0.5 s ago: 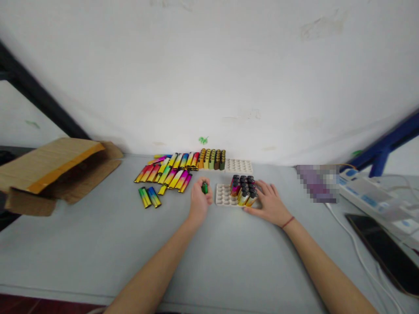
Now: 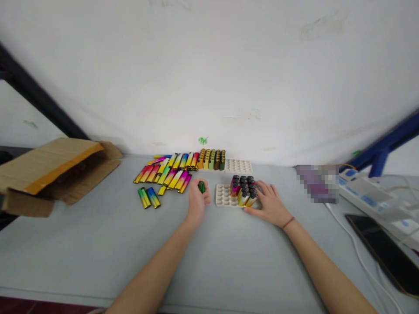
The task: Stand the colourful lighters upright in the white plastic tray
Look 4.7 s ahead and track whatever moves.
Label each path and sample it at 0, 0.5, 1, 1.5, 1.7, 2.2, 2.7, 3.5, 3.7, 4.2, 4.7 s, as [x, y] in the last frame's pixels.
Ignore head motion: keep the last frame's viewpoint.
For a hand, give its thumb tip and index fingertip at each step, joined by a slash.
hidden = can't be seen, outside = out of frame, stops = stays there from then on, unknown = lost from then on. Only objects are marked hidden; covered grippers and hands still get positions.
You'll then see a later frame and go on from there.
green and gold lighter: [202, 187] [203, 186] [218, 186] [230, 193] [234, 193] stops
blue and gold lighter: [153, 197] [153, 197] [153, 197] [153, 197] [153, 197] [153, 197] [154, 199] [165, 178] [168, 172] [205, 188] [206, 192]
left hand: [198, 177]/[205, 186] [200, 179]/[205, 183] [223, 186]/[222, 181] [233, 196]/[233, 189] [233, 196]/[234, 191] [182, 173]/[183, 171] [155, 189]/[149, 196] unknown

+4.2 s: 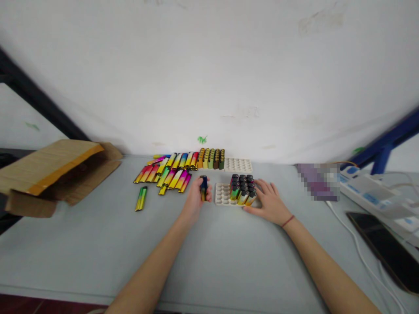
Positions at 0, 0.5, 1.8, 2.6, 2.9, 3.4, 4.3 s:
blue and gold lighter: [204, 188] [205, 191] [204, 184] [223, 189] [224, 190] [232, 196] [234, 198]
left hand: [204, 176]/[207, 182] [204, 180]/[208, 195] [206, 180]/[208, 183] [221, 189]/[223, 183] [223, 191]/[224, 185] [231, 201]/[231, 192] [156, 186]/[140, 192]

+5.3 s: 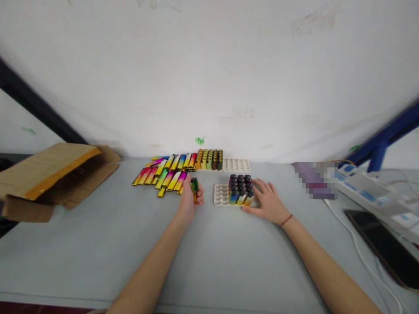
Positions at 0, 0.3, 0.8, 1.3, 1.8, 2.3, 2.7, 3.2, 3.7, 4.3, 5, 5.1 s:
green and gold lighter: [194, 188] [191, 187] [195, 188] [195, 188] [212, 176] [224, 180] stops
magenta and gold lighter: [174, 181] [174, 181] [174, 181] [174, 181] [174, 181] [174, 181] [174, 181] [175, 176] [203, 177] [199, 181] stops
left hand: [191, 173]/[198, 189] [189, 179]/[193, 192] [192, 179]/[197, 194] [192, 178]/[199, 191] [212, 175]/[213, 170] [222, 180]/[226, 174] [222, 181]/[225, 174] [185, 177]/[182, 177] [201, 171]/[202, 173] [194, 169]/[203, 178] [197, 175]/[202, 186] [196, 174]/[203, 187]

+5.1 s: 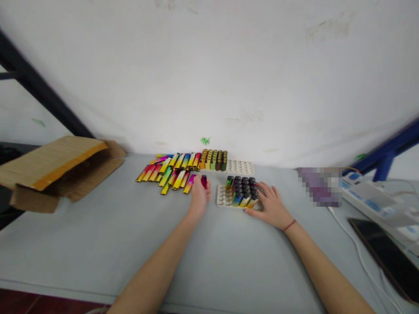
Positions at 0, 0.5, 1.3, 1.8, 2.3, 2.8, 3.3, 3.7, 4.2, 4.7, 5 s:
magenta and gold lighter: [204, 181] [202, 182] [223, 182] [227, 185] stops
magenta and gold lighter: [189, 185] [189, 185] [189, 185] [189, 185] [189, 185] [192, 176] [200, 176] [203, 178] [201, 180] stops
left hand: [200, 174]/[206, 187] [199, 175]/[204, 187] [223, 182]/[224, 178] [228, 188]/[229, 181] [228, 189]/[228, 182] [197, 177]/[197, 173] [201, 177]/[202, 181] [193, 166]/[208, 177] [197, 168]/[204, 185] [195, 172]/[202, 184] [197, 174]/[203, 186]

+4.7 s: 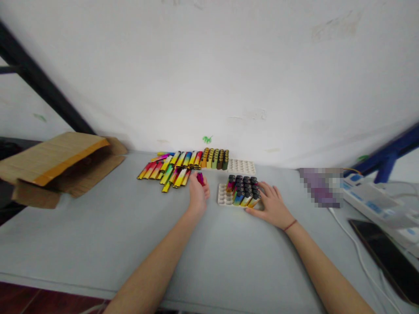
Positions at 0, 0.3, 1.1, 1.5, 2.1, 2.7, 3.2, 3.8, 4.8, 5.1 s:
magenta and gold lighter: [200, 179] [202, 179] [224, 183] [229, 188] stops
silver and gold lighter: [174, 176] [174, 176] [174, 176] [174, 176] [180, 172] [186, 169] [200, 178] stops
green and gold lighter: [167, 175] [167, 175] [167, 175] [167, 175] [166, 176] [165, 176] [151, 189] stops
left hand: [196, 171]/[203, 183] [199, 173]/[204, 184] [226, 182]/[228, 178] [230, 191]/[232, 185] [188, 172]/[183, 169] [182, 166]/[188, 173] [203, 166]/[201, 171] [201, 167]/[206, 184] [199, 171]/[203, 184] [199, 170]/[203, 184]

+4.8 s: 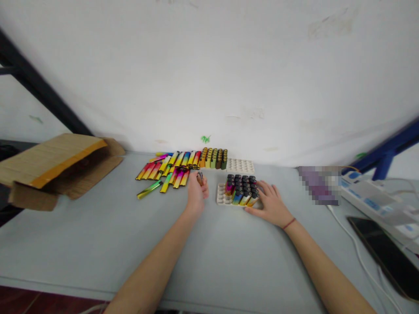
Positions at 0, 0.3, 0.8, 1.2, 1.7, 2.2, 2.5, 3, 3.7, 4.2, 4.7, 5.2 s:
silver and gold lighter: [200, 179] [201, 179] [212, 175] [225, 186] [227, 190] [228, 193] stops
green and gold lighter: [149, 189] [149, 189] [149, 189] [149, 189] [149, 189] [149, 189] [149, 189] [155, 185] [162, 169] [200, 182] stops
left hand: [198, 171]/[202, 184] [198, 170]/[202, 184] [216, 173]/[216, 174] [228, 187]/[230, 184] [228, 192]/[228, 185] [229, 193]/[230, 189] [225, 187]/[229, 183] [156, 185]/[153, 183] [166, 167]/[165, 167] [190, 164]/[203, 180] [198, 172]/[201, 189] [195, 171]/[200, 189]

